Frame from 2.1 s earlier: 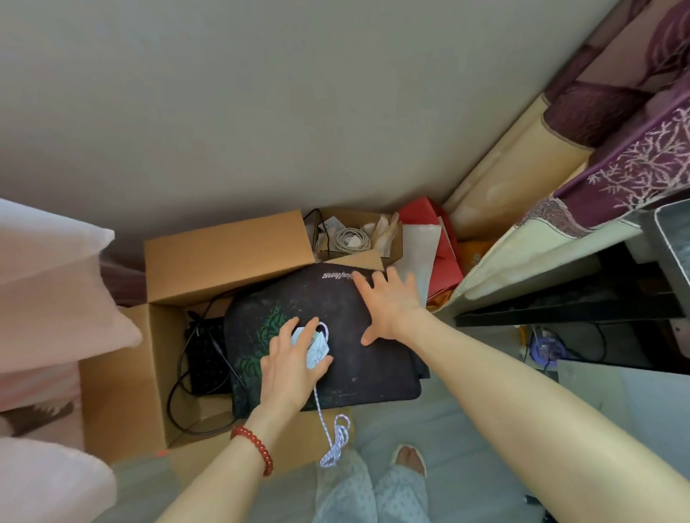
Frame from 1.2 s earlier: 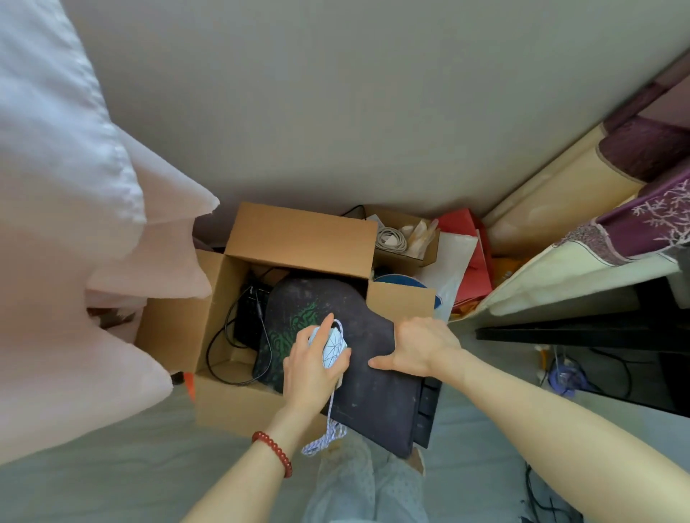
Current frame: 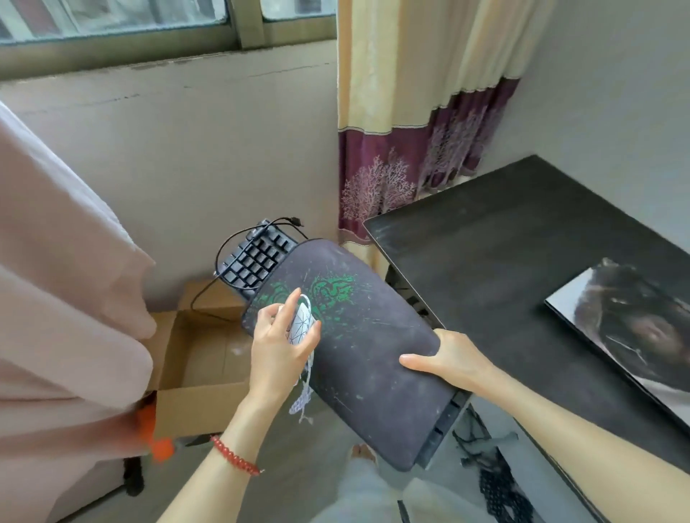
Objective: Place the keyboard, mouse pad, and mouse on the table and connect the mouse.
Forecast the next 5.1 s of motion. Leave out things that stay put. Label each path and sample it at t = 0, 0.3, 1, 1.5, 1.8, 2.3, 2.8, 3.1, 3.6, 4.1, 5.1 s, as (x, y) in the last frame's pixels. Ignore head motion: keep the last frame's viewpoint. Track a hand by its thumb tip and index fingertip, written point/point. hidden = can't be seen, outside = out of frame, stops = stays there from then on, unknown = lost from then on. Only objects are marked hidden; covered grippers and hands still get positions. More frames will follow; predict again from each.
black keyboard: (259, 262) (427, 294) outside outside outside (621, 395) (665, 477) stops
black mouse pad with green logo: (358, 350) (497, 450) outside outside outside outside outside outside outside outside outside
white wired mouse: (301, 322) (445, 394) outside outside outside outside outside outside outside outside outside
white braided mouse cable: (303, 399) (410, 475) outside outside outside outside outside outside outside outside outside
black keyboard cable: (223, 248) (386, 261) (625, 400) (593, 373) (568, 372) (521, 339) (508, 322) stops
left hand: (316, 322)/(297, 286) (454, 396)/(446, 344) outside outside outside outside outside outside outside outside outside
right hand: (399, 359)/(408, 355) (557, 496)/(567, 490) outside outside outside outside outside outside outside outside outside

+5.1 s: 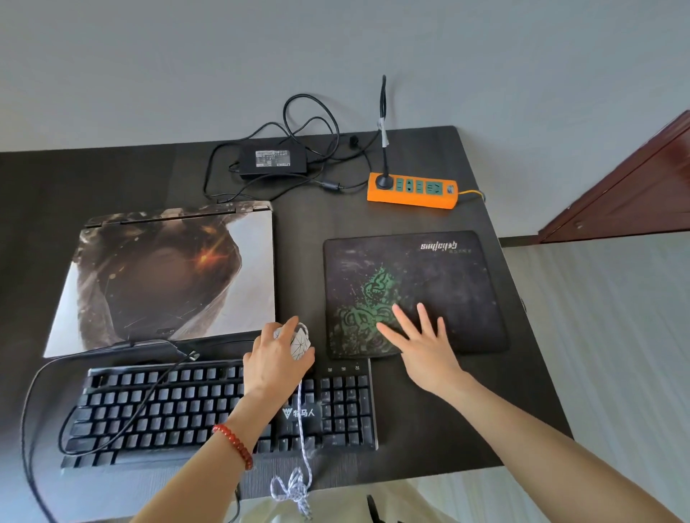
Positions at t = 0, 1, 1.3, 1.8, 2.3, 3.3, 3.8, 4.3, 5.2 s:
black keyboard: (219, 411) (219, 411) (219, 411) (218, 412) (215, 428) (216, 415) stops
white wired mouse: (296, 342) (295, 369) (308, 347) (422, 283) (412, 289) stops
white braided mouse cable: (292, 488) (296, 463) (336, 427) (435, 374) (436, 387) (469, 327) (397, 301) (360, 281) (330, 168)
left hand: (310, 343)/(294, 315) (314, 329)/(292, 306) (310, 300)/(305, 295) (340, 326)/(335, 312) (326, 378)/(312, 373) (444, 409)/(440, 384) (408, 305)/(419, 310) (359, 275)/(362, 278) (305, 142)/(312, 144)
right hand: (411, 347)/(379, 314) (379, 346)/(369, 315) (309, 341)/(307, 333) (424, 274)/(421, 278) (411, 303)/(429, 284) (471, 316)/(457, 319) (444, 355)/(423, 369) (507, 283)/(506, 281) (440, 114)/(425, 110)

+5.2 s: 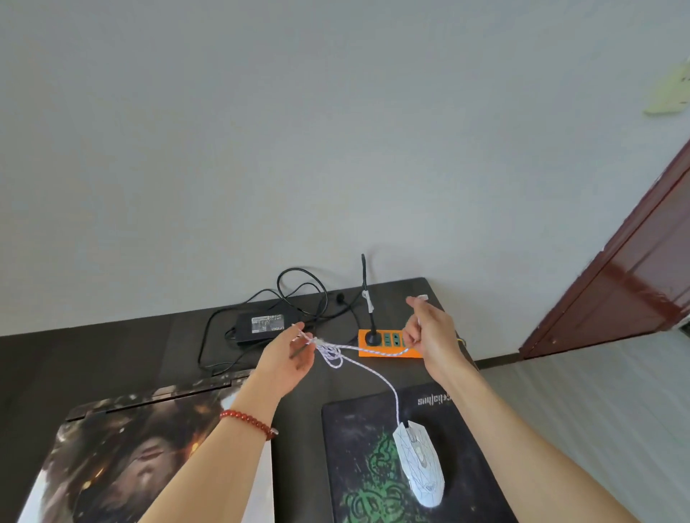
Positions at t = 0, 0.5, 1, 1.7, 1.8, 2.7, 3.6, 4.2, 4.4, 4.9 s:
white braided mouse cable: (328, 350) (308, 353) (324, 358) (324, 364) (325, 364) (324, 364) (324, 366) (324, 367) stops
left hand: (304, 328)/(309, 327) (254, 386)/(251, 372) (244, 424)/(237, 406) stops
right hand: (416, 302)/(403, 298) (325, 337)/(314, 343) (299, 428)/(296, 419) (302, 451)/(294, 450) (301, 443)/(294, 443) (300, 432)/(293, 435) (301, 447)/(297, 448) (302, 451)/(294, 449) (306, 448)/(294, 445) (305, 434)/(301, 430)

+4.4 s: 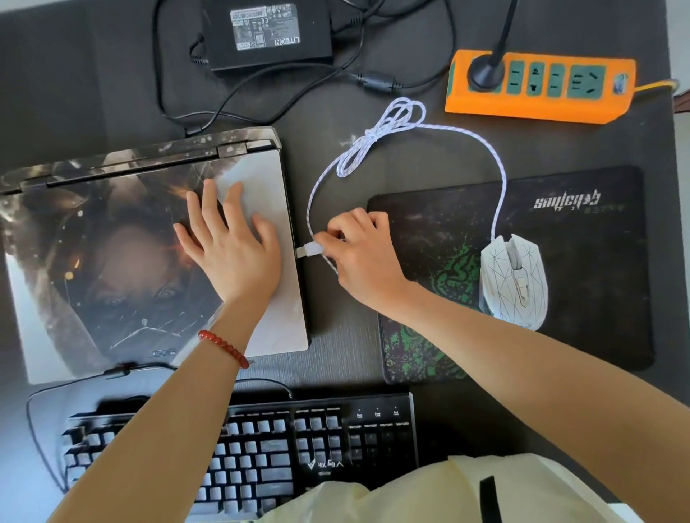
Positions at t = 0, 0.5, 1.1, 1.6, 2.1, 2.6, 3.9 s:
white braided mouse cable: (379, 133) (376, 141) (373, 142) (369, 151) (367, 154) (364, 159) outside
left hand: (251, 221)/(236, 191) (249, 221)/(233, 189) (249, 222)/(232, 189) (249, 221)/(234, 190) (249, 220)/(234, 189) (249, 222)/(237, 191) outside
right hand: (347, 252)/(329, 248) (345, 240)/(339, 232) (329, 248)/(327, 246) (327, 245)/(322, 247) (322, 241)/(315, 237) (339, 274)/(365, 271) (429, 35)/outside

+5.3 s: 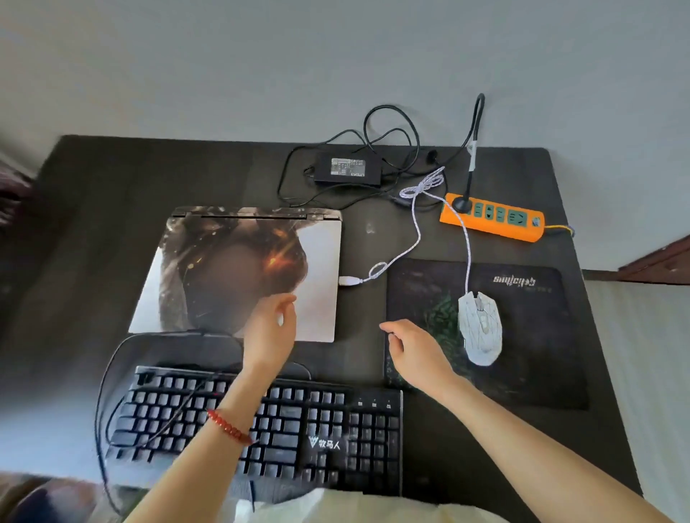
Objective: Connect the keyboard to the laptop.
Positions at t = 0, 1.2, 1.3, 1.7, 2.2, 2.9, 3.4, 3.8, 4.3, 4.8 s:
black keyboard cable: (100, 399) (112, 380) (109, 388) (110, 398) (111, 332) (142, 325) (123, 338) (57, 363) (1, 268) (101, 279)
left hand: (286, 302)/(292, 295) (80, 407)/(72, 387) (70, 413)/(77, 401) (69, 413)/(81, 414) (66, 347)/(81, 341) (80, 347)/(102, 327) (44, 359)/(48, 372) outside/(8, 384) outside (45, 355)/(78, 350)
right hand: (390, 332)/(378, 321) (265, 429)/(266, 374) (264, 418)/(267, 370) (203, 344)/(208, 324) (173, 316)/(174, 314) (185, 361)/(187, 352) (186, 360)/(197, 350) (152, 350)/(160, 342) outside/(5, 415) (61, 358)/(57, 364)

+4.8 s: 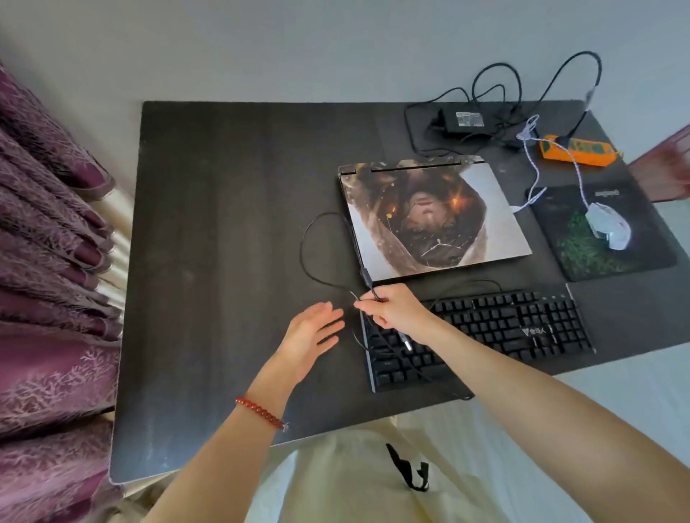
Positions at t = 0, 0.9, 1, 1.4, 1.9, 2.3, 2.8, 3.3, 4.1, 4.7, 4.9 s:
black keyboard cable: (304, 243) (280, 312) (273, 313) (214, 300) (262, 239) (287, 295) (244, 228) (183, 196) (249, 230) (250, 235) (245, 225)
left hand: (333, 309)/(330, 307) (303, 352)/(314, 348) (298, 347)/(308, 343) (228, 321)/(240, 312) (263, 244)/(271, 233) (288, 297)/(283, 309) (227, 241)/(240, 236) (183, 213)/(163, 187) (252, 229)/(255, 232) (310, 216)/(307, 205) (279, 209)/(291, 208)
right hand: (359, 304)/(357, 311) (390, 298)/(395, 309) (392, 297)/(398, 310) (398, 286)/(401, 302) (402, 303)/(385, 299) (374, 287)/(365, 276) (417, 270)/(399, 252) (389, 231)/(355, 196) (377, 195)/(368, 202) (324, 214)/(318, 203) (315, 213)/(316, 205)

